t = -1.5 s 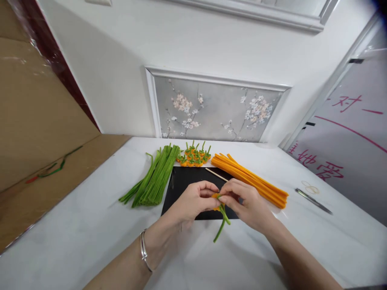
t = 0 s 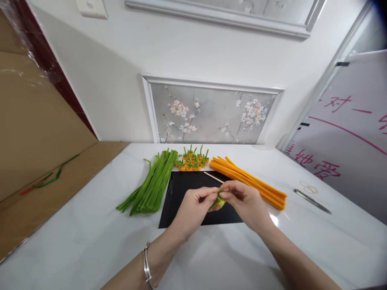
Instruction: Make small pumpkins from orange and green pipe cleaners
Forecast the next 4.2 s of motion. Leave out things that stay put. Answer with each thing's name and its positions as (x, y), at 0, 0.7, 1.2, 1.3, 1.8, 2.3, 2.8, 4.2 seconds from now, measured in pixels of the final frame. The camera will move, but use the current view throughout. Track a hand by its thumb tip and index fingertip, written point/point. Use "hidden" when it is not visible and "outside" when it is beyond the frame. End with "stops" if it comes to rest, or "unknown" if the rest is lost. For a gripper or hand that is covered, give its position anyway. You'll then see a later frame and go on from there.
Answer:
orange pipe cleaner pumpkin with green stem: (219, 201) (219, 211) (218, 196) (218, 197) (218, 200) (216, 194) (217, 195) (218, 198)
left hand: (222, 193)/(226, 196) (226, 198)/(218, 204) (216, 195)/(219, 199) (217, 194)/(220, 199) (221, 191)/(218, 198) (215, 186)/(219, 188) (222, 191)/(216, 192) (219, 191)/(215, 194)
right hand: (221, 193)/(220, 192) (223, 200)/(221, 209) (220, 196)/(224, 207) (221, 197)/(222, 208) (227, 195)/(223, 204) (229, 186)/(227, 191) (220, 200)/(222, 196) (222, 196)/(221, 199)

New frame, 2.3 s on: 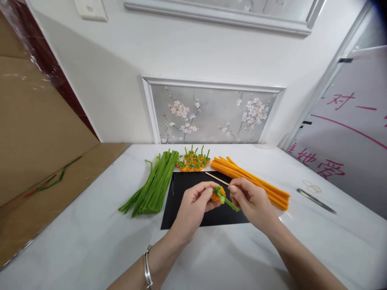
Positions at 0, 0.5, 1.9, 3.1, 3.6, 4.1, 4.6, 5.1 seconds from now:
orange pipe cleaner pumpkin with green stem: (218, 195) (219, 196) (220, 198) (218, 193) (218, 203) (219, 196) (222, 199) (218, 196)
left hand: (216, 187)/(221, 189) (223, 192)/(217, 193) (220, 191)/(217, 194) (217, 193)/(222, 196) (223, 194)/(220, 197) (224, 194)/(219, 188) (225, 193)/(223, 193) (216, 194)/(221, 194)
right hand: (231, 186)/(229, 191) (222, 201)/(223, 197) (223, 197)/(223, 200) (221, 195)/(225, 208) (228, 200)/(218, 204) (230, 191)/(227, 195) (228, 193)/(221, 198) (222, 200)/(228, 215)

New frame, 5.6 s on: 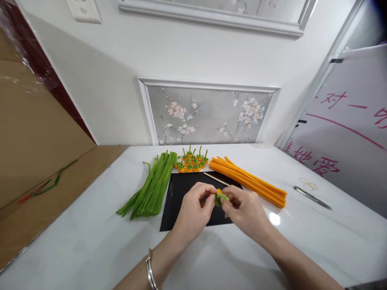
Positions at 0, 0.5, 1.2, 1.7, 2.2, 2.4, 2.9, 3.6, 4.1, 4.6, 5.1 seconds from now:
orange pipe cleaner pumpkin with green stem: (219, 197) (219, 196) (221, 201) (219, 199) (218, 190) (220, 192) (223, 206) (220, 194) (220, 193) (224, 198) (218, 192)
left hand: (213, 195)/(218, 195) (216, 194)/(218, 194) (219, 196)/(222, 197) (215, 196)/(220, 204) (212, 193)/(221, 199) (215, 194)/(221, 194) (223, 198)/(225, 201) (215, 196)/(219, 189) (217, 191)/(215, 186) (220, 195)/(220, 188) (215, 189)/(222, 187)
right hand: (223, 199)/(221, 203) (221, 191)/(223, 197) (226, 195)/(225, 203) (231, 197)/(222, 202) (230, 189)/(227, 194) (227, 194)/(226, 198) (232, 201)/(224, 209) (229, 194)/(225, 202) (231, 191)/(225, 194) (229, 188)/(228, 195) (224, 195)/(222, 201)

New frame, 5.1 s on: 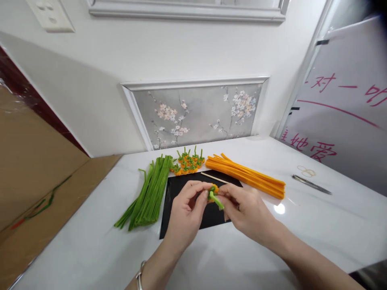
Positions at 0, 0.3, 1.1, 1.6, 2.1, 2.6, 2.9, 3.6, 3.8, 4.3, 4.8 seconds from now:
left hand: (209, 192)/(216, 188) (210, 194)/(218, 191) (221, 201)/(216, 194) (215, 198)/(216, 197) (214, 197)/(215, 198) (211, 191)/(209, 194) (210, 193)/(205, 194) (215, 201)/(216, 196) (216, 202)/(221, 196) (213, 196)/(214, 191) (213, 197)/(217, 189)
right hand: (219, 196)/(218, 203) (223, 194)/(223, 203) (220, 192)/(225, 198) (225, 192)/(219, 197) (224, 191)/(224, 199) (224, 187)/(222, 190) (220, 196)/(221, 199) (225, 193)/(225, 200) (224, 194)/(225, 200) (223, 191)/(227, 200) (221, 193)/(225, 196)

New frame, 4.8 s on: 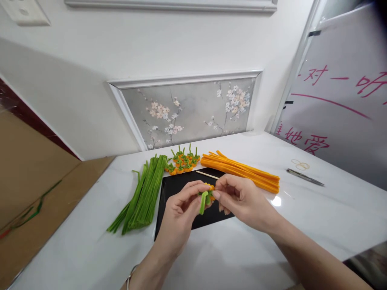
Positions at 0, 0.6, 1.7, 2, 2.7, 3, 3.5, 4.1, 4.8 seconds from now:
left hand: (205, 198)/(209, 190) (203, 199)/(206, 177) (199, 193)/(202, 182) (198, 193)/(206, 188) (203, 196)/(211, 191) (200, 195)/(207, 186) (209, 200)/(210, 194) (209, 194)/(206, 186) (213, 196)/(209, 190)
right hand: (214, 194)/(218, 197) (212, 199)/(218, 202) (206, 201)/(211, 209) (214, 191)/(214, 190) (222, 193)/(211, 202) (218, 191)/(213, 191) (218, 195)/(210, 192) (222, 183)/(216, 185) (214, 190)/(215, 190)

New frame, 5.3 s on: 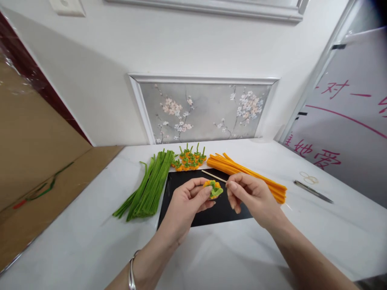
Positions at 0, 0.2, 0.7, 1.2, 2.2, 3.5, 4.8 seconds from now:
left hand: (214, 186)/(211, 184) (214, 186)/(213, 185) (215, 194)/(216, 181) (207, 196)/(210, 179) (202, 191)/(207, 173) (215, 194)/(221, 196) (216, 195)/(216, 209)
right hand: (229, 182)/(229, 190) (223, 194)/(220, 190) (223, 196)/(218, 187) (223, 194)/(218, 194) (215, 195)/(214, 204) (213, 197)/(212, 205) (217, 203)/(214, 186)

